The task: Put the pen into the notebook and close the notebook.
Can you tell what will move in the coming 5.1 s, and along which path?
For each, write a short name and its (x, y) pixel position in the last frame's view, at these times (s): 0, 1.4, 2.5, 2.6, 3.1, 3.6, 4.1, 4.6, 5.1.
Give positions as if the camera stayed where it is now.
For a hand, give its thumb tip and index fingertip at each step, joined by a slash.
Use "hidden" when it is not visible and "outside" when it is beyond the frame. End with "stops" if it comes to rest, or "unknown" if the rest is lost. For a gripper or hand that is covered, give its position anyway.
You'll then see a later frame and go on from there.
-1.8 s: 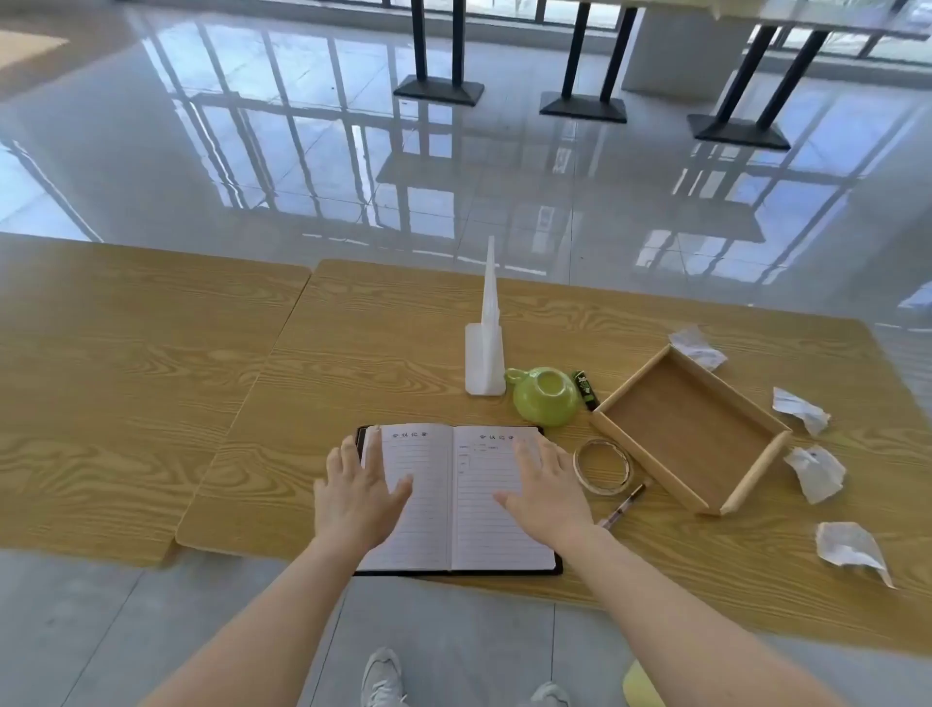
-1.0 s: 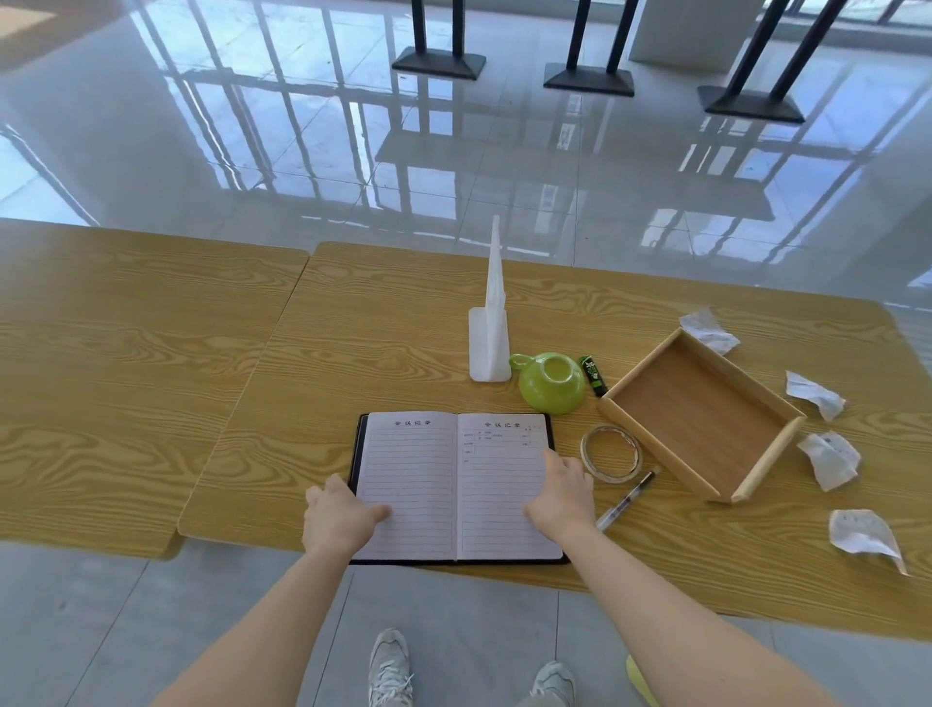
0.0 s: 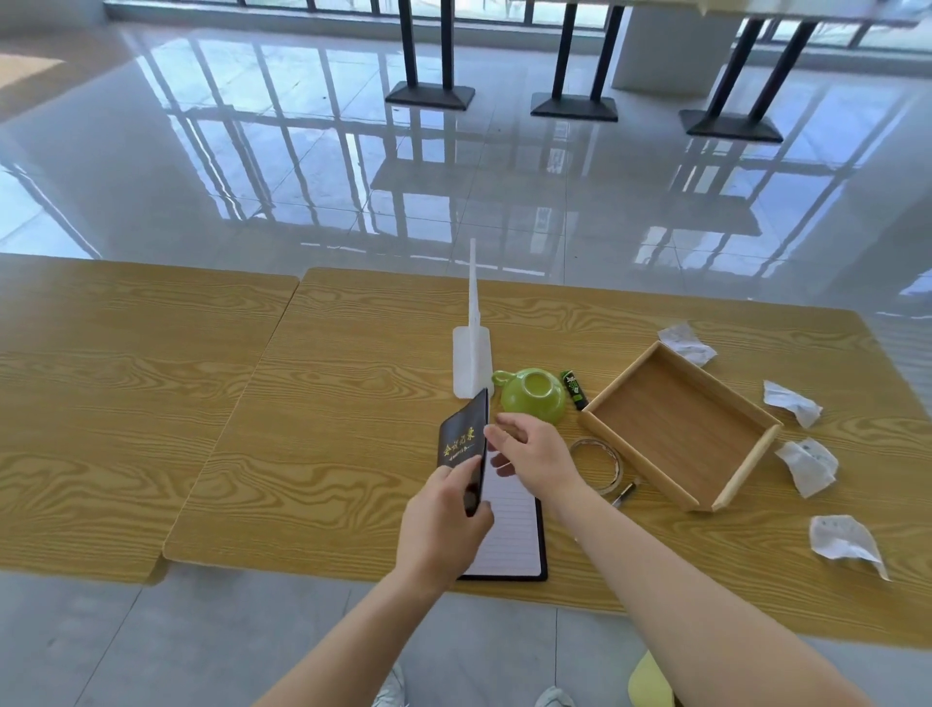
black notebook: (488, 496) (498, 494) (479, 494) (479, 494) (484, 496) (471, 499) (441, 503) (445, 498) (463, 500)
pen: (620, 499) (602, 521) (620, 522) (610, 516) (582, 516) (539, 502) (459, 493) (455, 495) (451, 497)
left hand: (487, 498)/(482, 450) (528, 522)/(514, 487) (537, 508)/(497, 473) (532, 503)/(498, 473) (519, 486)/(503, 488) (413, 464)/(404, 478) (363, 474)/(365, 485) (414, 448)/(399, 439) (423, 489)/(426, 429)
right hand: (488, 428)/(493, 418) (602, 488)/(603, 493) (616, 512)/(620, 515) (606, 506)/(609, 511) (577, 503)/(580, 506) (533, 492)/(536, 494) (462, 485)/(462, 498) (425, 496)/(427, 479) (493, 497)/(488, 481)

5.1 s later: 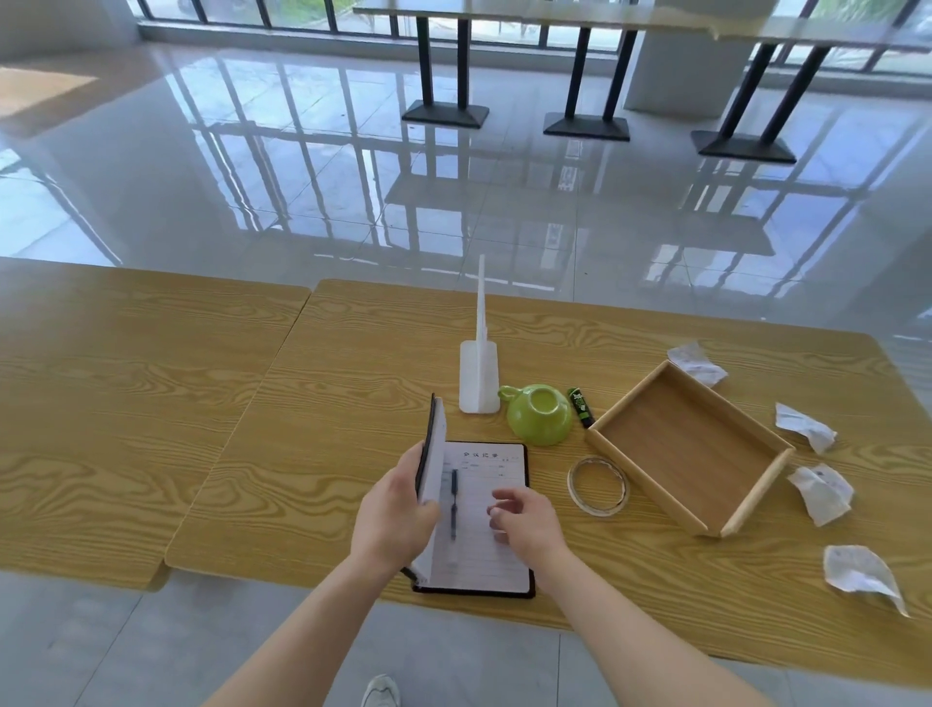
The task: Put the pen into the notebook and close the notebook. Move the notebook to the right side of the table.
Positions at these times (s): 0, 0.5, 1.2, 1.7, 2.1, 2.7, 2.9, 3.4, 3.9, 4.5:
black notebook: (466, 513) (485, 509) (485, 514) (485, 515) (487, 519) (514, 500) (546, 492) (668, 485) (745, 467) (854, 468)
left hand: (426, 501)/(431, 441) (512, 519)/(509, 486) (476, 531)/(453, 489) (478, 542)/(452, 491) (483, 545)/(451, 490) (508, 529)/(475, 470) (537, 521)/(507, 458) (659, 515)/(622, 445) (732, 490)/(706, 423) (839, 481)/(817, 420)
right hand: (496, 511)/(492, 495) (547, 477)/(535, 494) (509, 525)/(530, 515) (509, 528)/(531, 507) (512, 534)/(530, 507) (543, 521)/(566, 474) (577, 514)/(595, 473) (699, 510)/(721, 469) (774, 496)/(806, 464) (883, 501)/(921, 481)

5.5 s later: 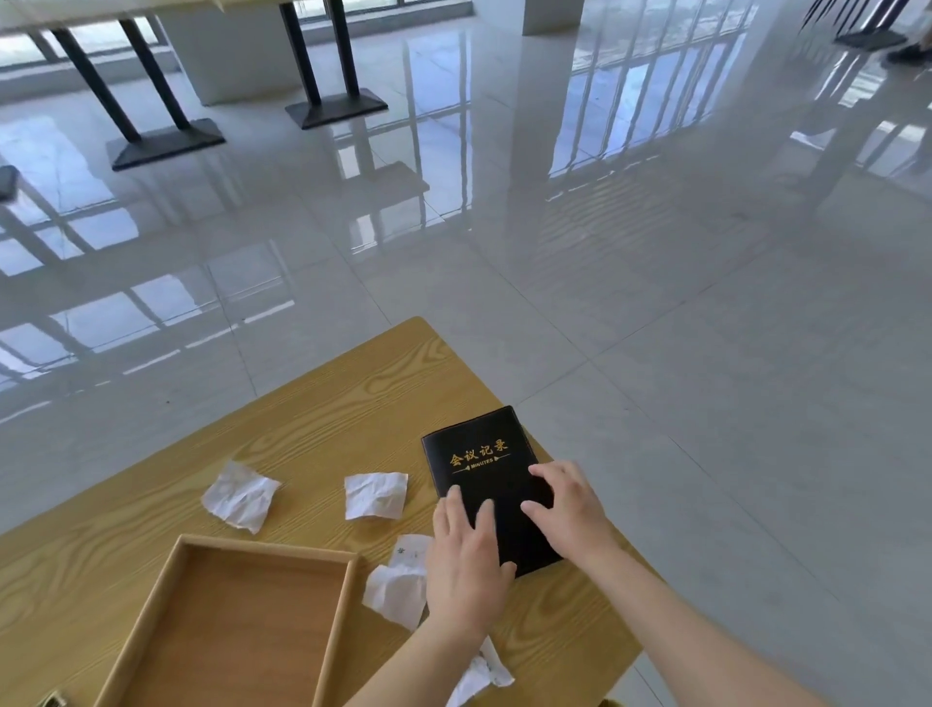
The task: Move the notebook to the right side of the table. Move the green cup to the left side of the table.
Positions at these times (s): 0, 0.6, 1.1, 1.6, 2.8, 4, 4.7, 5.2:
black notebook: (492, 488) (477, 474) (451, 435) (431, 402) (422, 390) (435, 388) stops
left hand: (511, 556)/(487, 493) (510, 543)/(501, 486) (491, 490)/(475, 441) (471, 448)/(452, 411) (457, 438)/(441, 398) (232, 578)/(184, 524) outside outside
right hand: (524, 502)/(532, 463) (526, 513)/(500, 479) (503, 466)/(475, 435) (483, 426)/(455, 399) (470, 414)/(446, 390) (270, 538)/(257, 487) outside outside

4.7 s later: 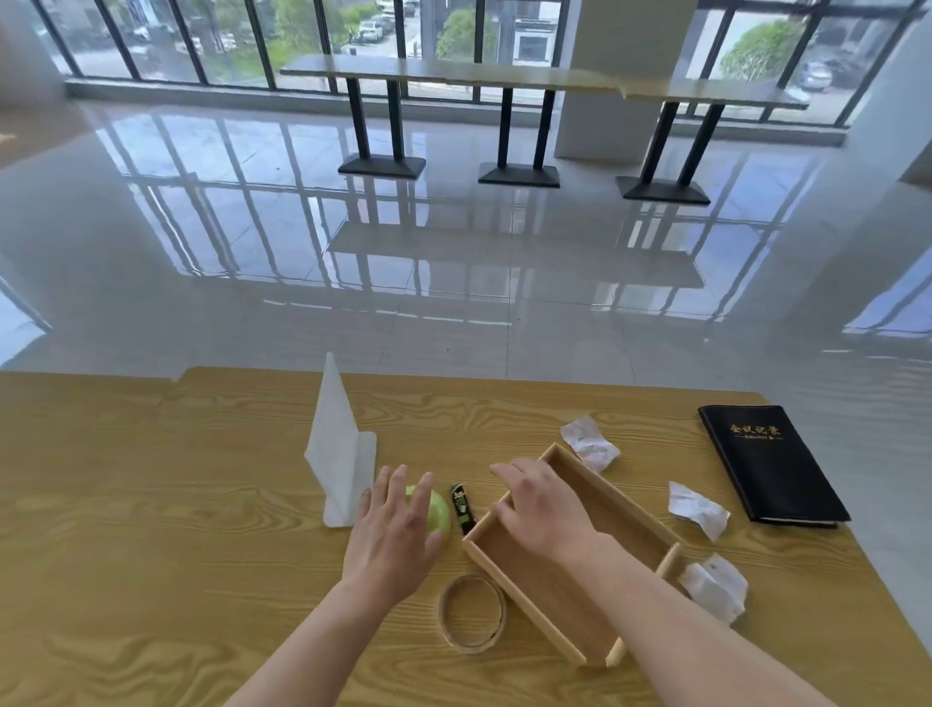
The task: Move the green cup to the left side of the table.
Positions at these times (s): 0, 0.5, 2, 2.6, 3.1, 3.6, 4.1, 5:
green cup: (422, 513) (419, 516) (409, 545) (368, 573) (359, 574) (355, 575) (289, 584) (127, 579)
left hand: (442, 523)/(428, 467) (428, 537)/(429, 476) (373, 502)/(404, 528) (321, 557)/(350, 565) (283, 577)/(295, 569) (135, 643)/(106, 608) (113, 650)/(89, 625) (72, 640)/(63, 622)
right hand: (494, 499)/(493, 459) (458, 516)/(459, 485) (435, 511)/(429, 509) (395, 544)/(402, 539) (371, 610)/(408, 573) (379, 603)/(389, 596) (319, 603)/(327, 590) (163, 590)/(174, 579)

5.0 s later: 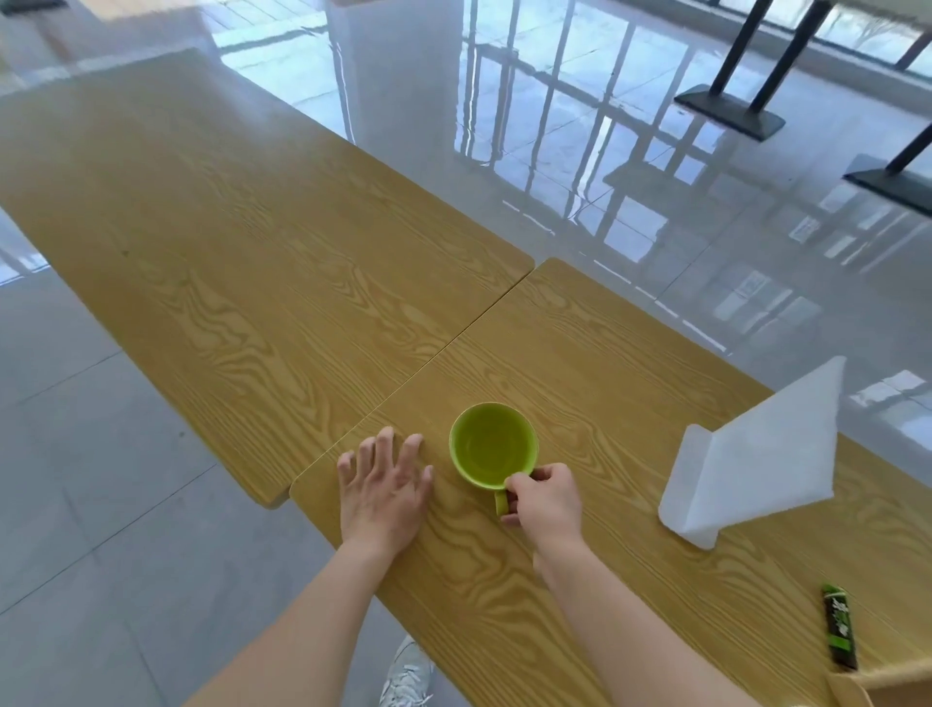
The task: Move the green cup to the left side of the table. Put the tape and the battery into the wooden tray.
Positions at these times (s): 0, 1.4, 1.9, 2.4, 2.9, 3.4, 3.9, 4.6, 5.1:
green cup: (492, 446) (427, 403) (420, 401) stops
roll of tape: outside outside outside outside outside outside outside (802, 655) (797, 574)
white plastic sign stand: (757, 459) (757, 459) (757, 459) (757, 459) (757, 459) (757, 459) (757, 459) (767, 462) (779, 466)
left hand: (431, 464)/(418, 437) (390, 445)/(388, 439) (381, 445)/(378, 434) (387, 447)/(370, 409) (443, 443)/(429, 378) (545, 482)/(547, 411) (703, 541)/(696, 458) (836, 467)/(839, 428) (839, 483)/(878, 454)
right hand: (514, 478)/(524, 473) (462, 403)/(462, 398) (457, 405)/(457, 397) (453, 403)/(468, 394) (493, 439)/(518, 401) (606, 521)/(637, 485) (765, 684)/(789, 665) (801, 681)/(768, 638) (819, 611)/(783, 578)

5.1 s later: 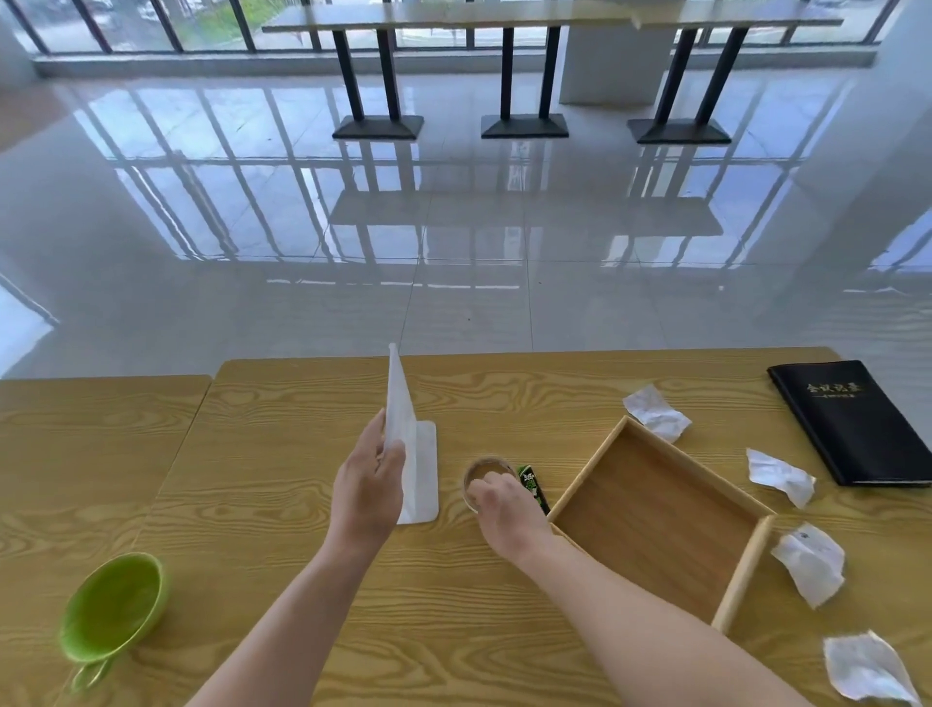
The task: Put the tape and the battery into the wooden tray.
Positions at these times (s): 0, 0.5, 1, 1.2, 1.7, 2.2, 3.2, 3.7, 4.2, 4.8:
roll of tape: (489, 484) (490, 487) (468, 482) (450, 480) (396, 468) (358, 444) (340, 431) stops
black and green battery: (533, 490) (533, 490) (504, 489) (485, 488) (432, 474) (392, 452) (368, 441) stops
wooden tray: (658, 525) (657, 525) (597, 519) (577, 512) (529, 495) (494, 477) (472, 485) stops
white plastic sign stand: (405, 437) (407, 442) (409, 449) (389, 451) (332, 436) (284, 411) (265, 394) (260, 399) (207, 391) (197, 388)
left hand: (394, 444)/(408, 406) (398, 447)/(396, 409) (386, 455)/(403, 415) (371, 457)/(387, 417) (298, 438)/(310, 404) (243, 407)/(258, 376) (209, 396)/(224, 376) (181, 397)/(197, 379) (124, 391)/(139, 373) (113, 385)/(121, 370)
right hand: (501, 503)/(478, 496) (564, 490)/(574, 499) (506, 527)/(514, 530) (488, 526)/(498, 528) (429, 510)/(439, 510) (383, 483)/(393, 484) (295, 356)/(314, 347) (235, 319)/(250, 314) (172, 311)/(183, 316) (159, 305)/(160, 310)

